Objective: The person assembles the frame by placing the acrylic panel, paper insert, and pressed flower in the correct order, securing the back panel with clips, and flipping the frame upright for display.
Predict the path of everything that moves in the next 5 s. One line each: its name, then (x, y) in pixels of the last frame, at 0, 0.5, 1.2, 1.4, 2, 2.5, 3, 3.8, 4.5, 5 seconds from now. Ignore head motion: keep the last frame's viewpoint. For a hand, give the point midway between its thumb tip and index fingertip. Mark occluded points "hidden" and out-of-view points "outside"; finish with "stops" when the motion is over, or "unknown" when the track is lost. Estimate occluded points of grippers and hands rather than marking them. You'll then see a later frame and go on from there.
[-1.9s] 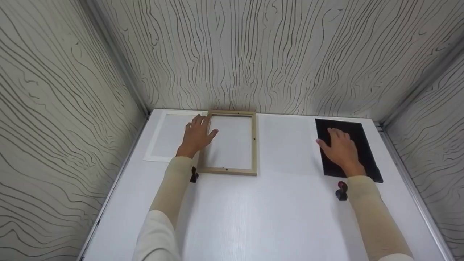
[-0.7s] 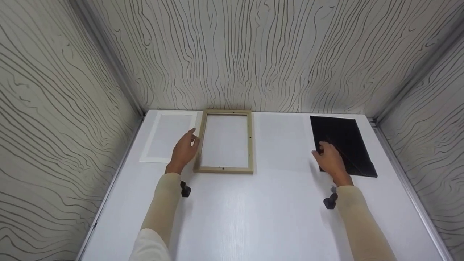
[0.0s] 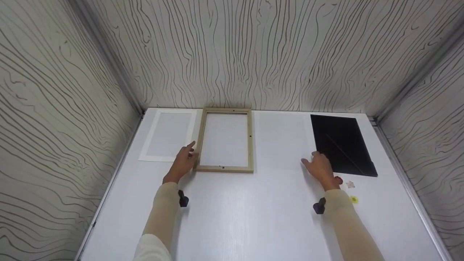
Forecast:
left hand: (203, 153) (206, 158) (207, 163) stops

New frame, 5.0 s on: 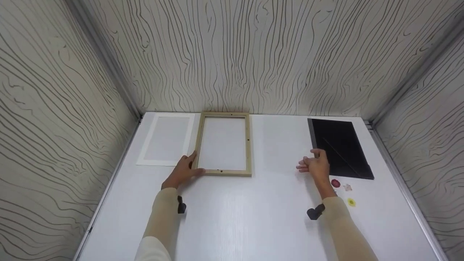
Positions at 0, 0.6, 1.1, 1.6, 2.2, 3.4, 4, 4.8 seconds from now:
clear acrylic panel: (284, 141) (285, 139) (280, 137) (272, 136) (266, 135) (251, 136) (244, 137) (235, 139)
right hand: (314, 159) (312, 156) (306, 153) (298, 153) (292, 152) (277, 153) (270, 153) (259, 155)

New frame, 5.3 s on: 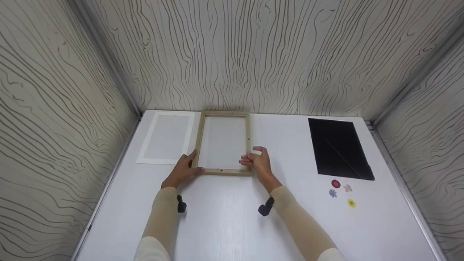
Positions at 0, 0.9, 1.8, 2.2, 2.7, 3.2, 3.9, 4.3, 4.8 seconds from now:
right hand: (256, 156) (249, 157) (246, 160) (247, 163) (247, 164) (250, 163) stops

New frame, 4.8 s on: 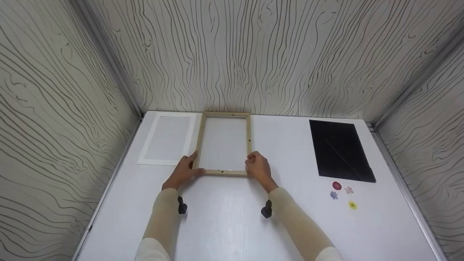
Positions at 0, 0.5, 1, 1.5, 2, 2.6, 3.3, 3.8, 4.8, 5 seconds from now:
wooden picture frame: (225, 144) (225, 144) (225, 144) (228, 144) (236, 146) (247, 147) (251, 147) stops
clear acrylic panel: (225, 144) (225, 144) (225, 144) (228, 144) (236, 146) (247, 147) (251, 147) stops
left hand: (207, 166) (204, 167) (206, 169) (209, 170) (218, 171) (229, 173) (233, 173) (232, 173) (220, 164) (212, 160)
right hand: (253, 165) (256, 166) (256, 167) (259, 168) (269, 171) (281, 172) stops

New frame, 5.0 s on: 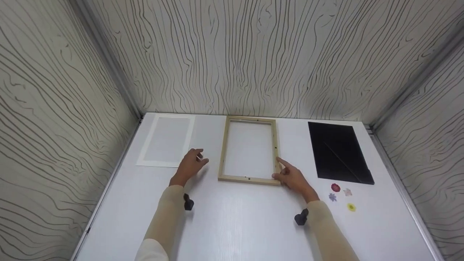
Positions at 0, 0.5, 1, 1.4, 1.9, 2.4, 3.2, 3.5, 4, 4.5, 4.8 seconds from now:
white paper mat border: (167, 140) (167, 140) (167, 140) (168, 140) (173, 139) (174, 140) (174, 141) (174, 141) (176, 139) stops
left hand: (211, 161) (194, 160) (174, 163) (174, 168) (175, 167) (166, 170) (163, 171) (162, 172) (159, 166) (159, 161) (159, 160)

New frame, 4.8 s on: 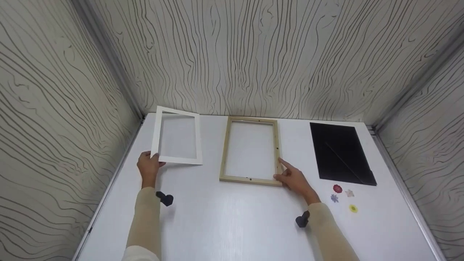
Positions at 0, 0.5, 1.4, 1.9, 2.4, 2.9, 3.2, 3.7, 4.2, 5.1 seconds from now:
white paper mat border: (178, 136) (176, 134) (179, 129) (181, 127) (187, 126) (194, 124) (200, 124) (209, 125) (217, 125) (233, 131)
left hand: (161, 160) (160, 156) (161, 154) (163, 154) (168, 153) (175, 152) (180, 152) (189, 152) (197, 153) (213, 156)

